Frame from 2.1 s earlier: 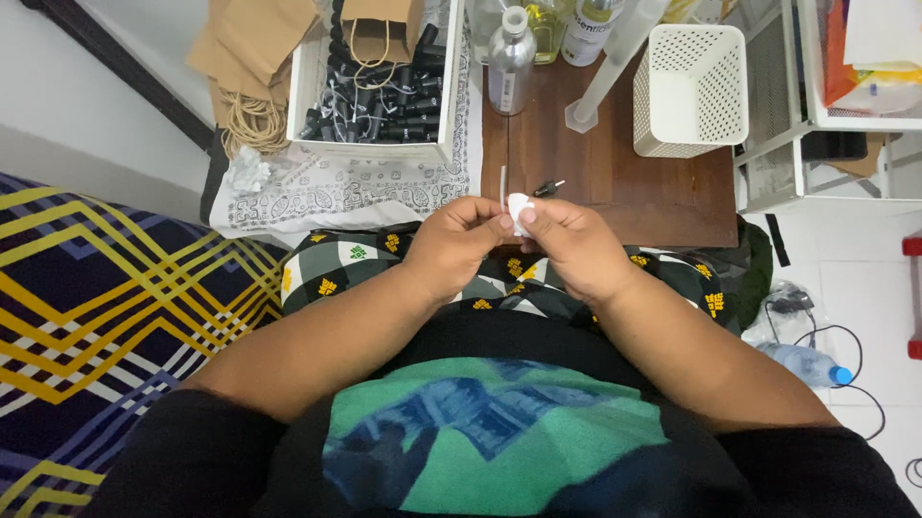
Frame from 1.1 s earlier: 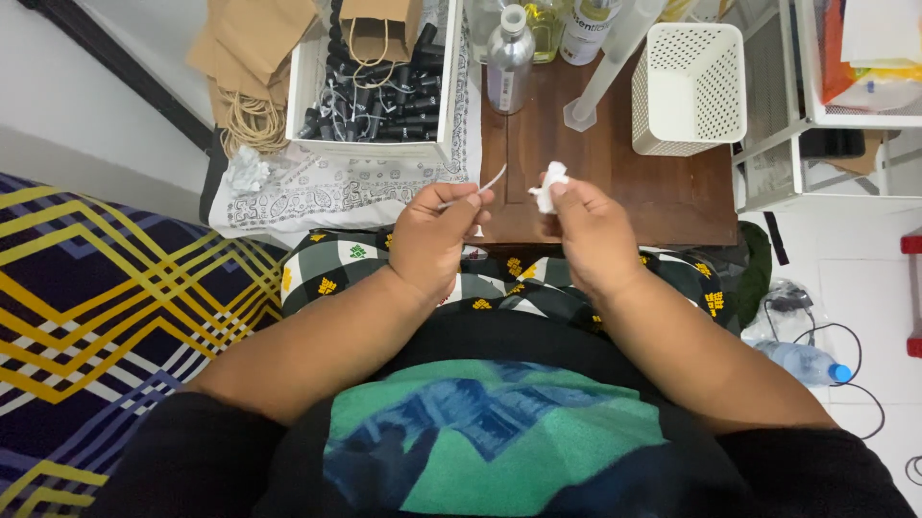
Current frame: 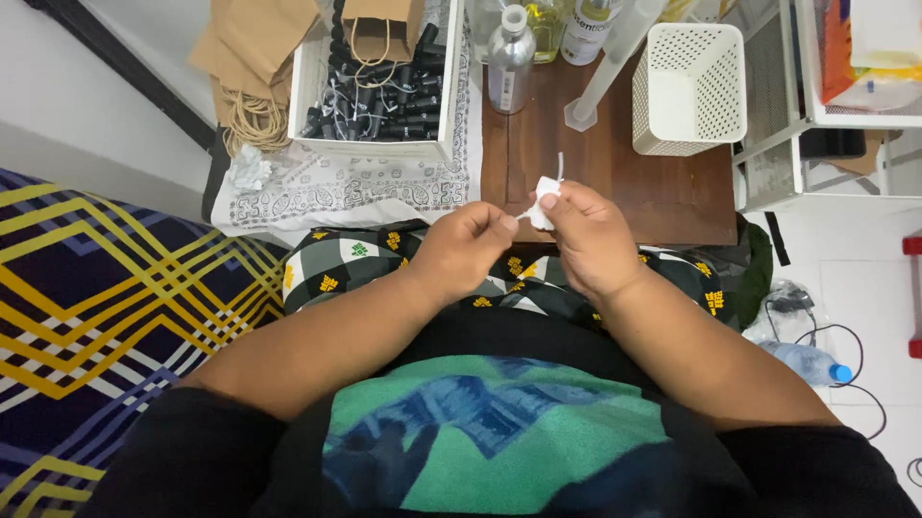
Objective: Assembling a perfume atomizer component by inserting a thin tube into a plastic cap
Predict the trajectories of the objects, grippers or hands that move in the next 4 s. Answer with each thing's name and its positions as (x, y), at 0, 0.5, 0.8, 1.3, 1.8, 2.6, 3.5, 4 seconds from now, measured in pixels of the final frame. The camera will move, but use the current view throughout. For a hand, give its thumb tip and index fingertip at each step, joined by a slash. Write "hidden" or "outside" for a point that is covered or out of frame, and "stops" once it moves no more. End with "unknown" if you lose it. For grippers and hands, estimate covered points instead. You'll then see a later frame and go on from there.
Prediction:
thin translucent plastic tube: (545, 199) (543, 202) (533, 223) (548, 195) (536, 224) (548, 200) stops
crumpled white tissue: (543, 203) (524, 222) (555, 200) (531, 212) (563, 192) (528, 223) stops
left hand: (507, 219)/(510, 234) (508, 229)/(500, 258) (517, 238)/(500, 265) (513, 227)/(501, 258) (520, 244)/(504, 266) (515, 235)/(496, 264) (521, 231)/(492, 261) (520, 228)/(488, 262)
right hand: (540, 196)/(533, 195) (515, 218)/(513, 228) (552, 192)/(546, 191) (529, 205)/(523, 208) (561, 185)/(555, 187) (515, 216)/(517, 221) stops

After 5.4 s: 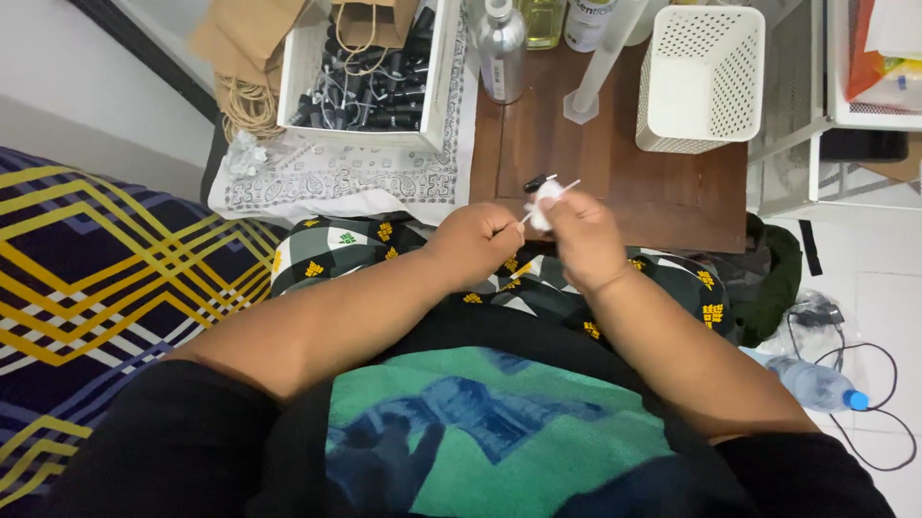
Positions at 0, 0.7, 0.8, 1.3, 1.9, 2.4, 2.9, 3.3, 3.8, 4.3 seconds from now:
crumpled white tissue: (545, 204) (534, 208) (556, 192) (549, 198) (567, 186) (563, 188) (561, 194) (557, 194) (556, 197) (536, 207)
left hand: (522, 221)/(504, 248) (523, 217)/(503, 242) (523, 220)/(505, 249) (520, 222)/(508, 245) (522, 231)/(497, 254) (512, 221)/(505, 240) (514, 220)/(525, 217) (517, 226)/(520, 225) stops
right hand: (544, 198)/(538, 204) (536, 205)/(534, 210) (558, 185)/(550, 187) (551, 193)/(542, 199) (568, 179)/(563, 177) (568, 184)/(557, 181) (565, 186)/(549, 189) (557, 187)/(545, 188) (558, 189)/(550, 187) (534, 207)/(532, 209)

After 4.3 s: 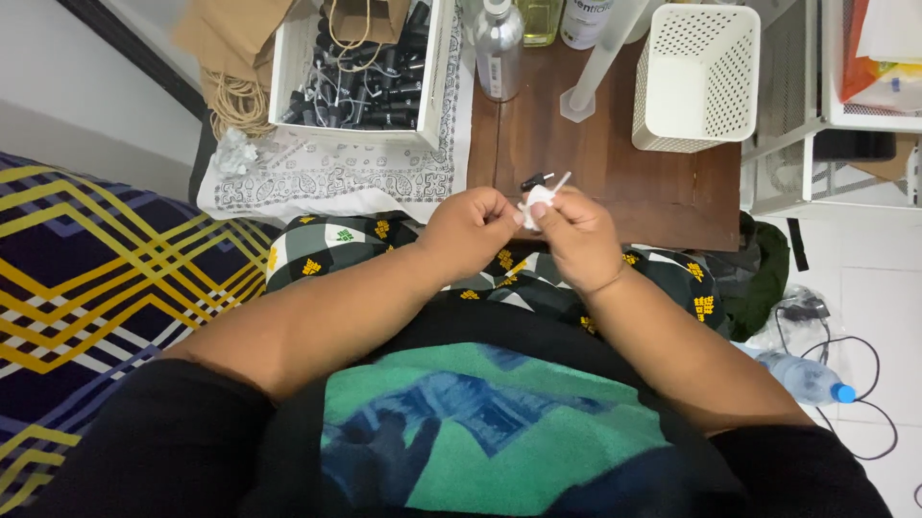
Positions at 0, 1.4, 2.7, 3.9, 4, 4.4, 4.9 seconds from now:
crumpled white tissue: (536, 206) (520, 203) (505, 181) (504, 182) (504, 183) (570, 194) (584, 186)
black spray pump cap: (534, 181) (534, 181) hidden (510, 196) (511, 198) (470, 206) (438, 193)
left hand: (513, 216)/(514, 223) (517, 201)/(508, 195) (498, 186)/(486, 175) (508, 213)/(499, 192) (512, 219)/(501, 193) (462, 213)/(482, 195) (421, 174)/(449, 189)
right hand: (533, 205)/(531, 208) (577, 154)/(576, 157) (499, 179)/(487, 167) (516, 191)/(517, 169) (517, 199)/(517, 176) (578, 183)/(576, 177) (590, 178)/(587, 174)

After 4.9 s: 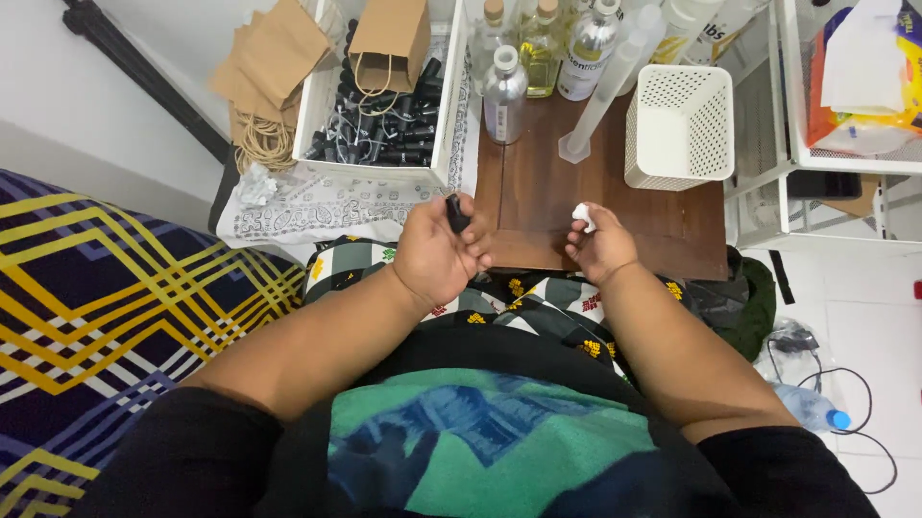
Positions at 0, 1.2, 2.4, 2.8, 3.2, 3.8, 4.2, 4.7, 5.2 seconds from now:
crumpled white tissue: (583, 216) (574, 214) (585, 221) (546, 198) (500, 216) (519, 250) (526, 255) (522, 259) (518, 256)
black spray pump cap: (457, 214) (446, 203) (444, 202) (457, 204) (469, 211) (493, 237) (498, 247) stops
left hand: (442, 197)/(466, 210) (442, 183)/(450, 199) (427, 184)/(453, 195) (466, 203)/(474, 195) (479, 216)/(481, 195) (499, 248)/(503, 222) (485, 240)/(492, 246) (490, 251)/(498, 238) (492, 246)/(495, 240)
right hand: (588, 208)/(585, 205) (578, 206)/(575, 202) (587, 211)/(582, 206) (566, 195)/(537, 176) (504, 233)/(496, 199) (513, 251)/(512, 262) (513, 254)/(518, 269) (513, 254)/(518, 274) (511, 252)/(510, 266)

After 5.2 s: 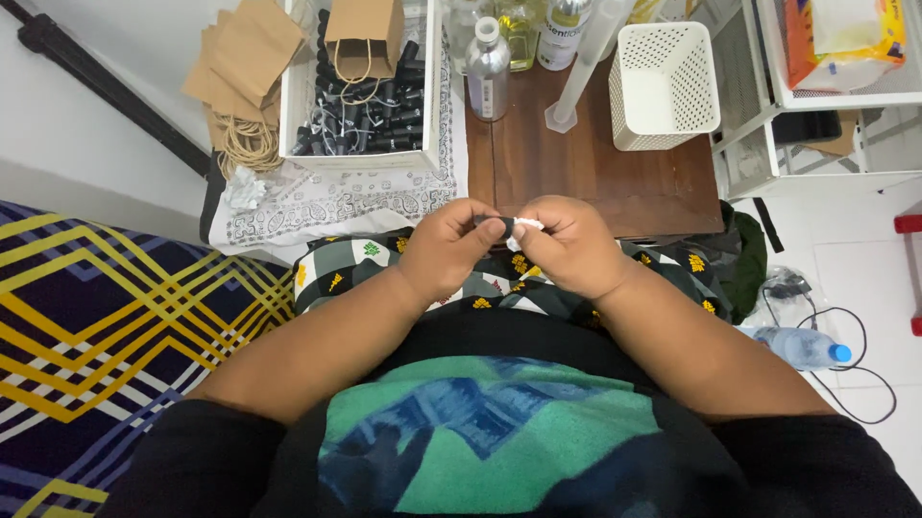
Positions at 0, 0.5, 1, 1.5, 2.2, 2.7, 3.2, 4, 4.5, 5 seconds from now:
crumpled white tissue: (523, 229) (535, 222) (537, 227) (532, 195) (526, 205) (525, 209) (529, 208) (519, 223) (510, 203) (515, 207)
black spray pump cap: (503, 226) (507, 217) (506, 217) (489, 209) (504, 220) (508, 227) (506, 220) (502, 207) (497, 182) (497, 196)
left hand: (495, 223)/(497, 217) (493, 211)/(496, 187) (504, 224)/(501, 199) (482, 213)/(488, 175) (500, 224)/(502, 199) (503, 226)/(505, 194) (498, 223)/(504, 202) (500, 221)/(502, 198) (499, 205)/(498, 173) (502, 211)/(513, 195)
right hand: (515, 226)/(516, 239) (530, 218)/(527, 227) (530, 214)/(525, 218) (534, 198)/(528, 186) (521, 209)/(521, 202) (520, 212)/(522, 207) (526, 210)/(529, 209) (512, 226)/(512, 221) (511, 210)/(512, 200) (505, 215)/(512, 201)

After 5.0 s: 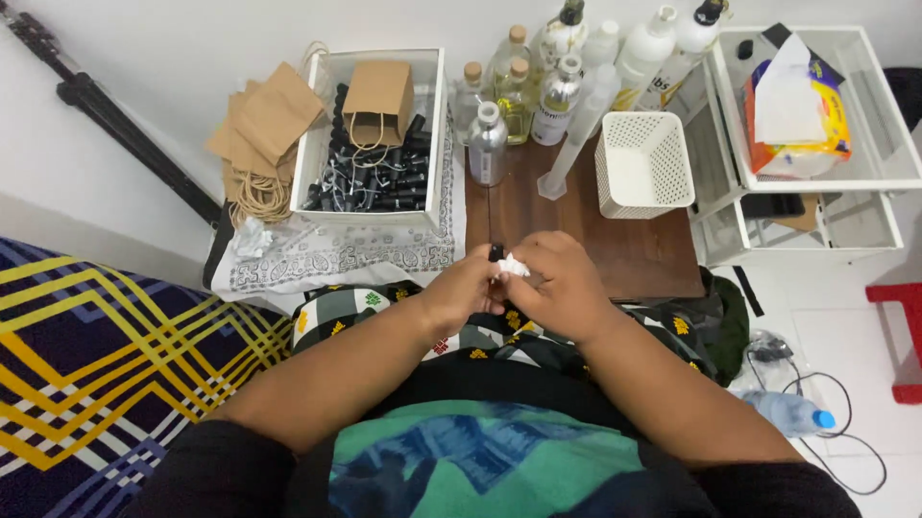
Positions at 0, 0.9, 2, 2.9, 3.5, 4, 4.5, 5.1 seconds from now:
crumpled white tissue: (513, 266) (440, 235) (403, 216) (517, 274) (559, 264) (550, 263) stops
black spray pump cap: (496, 255) (634, 165) (613, 161) stops
left hand: (500, 269)/(510, 253) (461, 245)/(469, 236) (415, 215)/(415, 217) (515, 285)/(518, 263) (366, 223)/(362, 216) (368, 202)/(350, 192) (350, 195)/(343, 192) (346, 169)/(363, 157)
right hand: (504, 273)/(510, 261) (635, 179)/(640, 166) (619, 167)/(628, 173) (520, 278)/(506, 266) (560, 263)/(569, 260) (553, 261)/(553, 258) stops

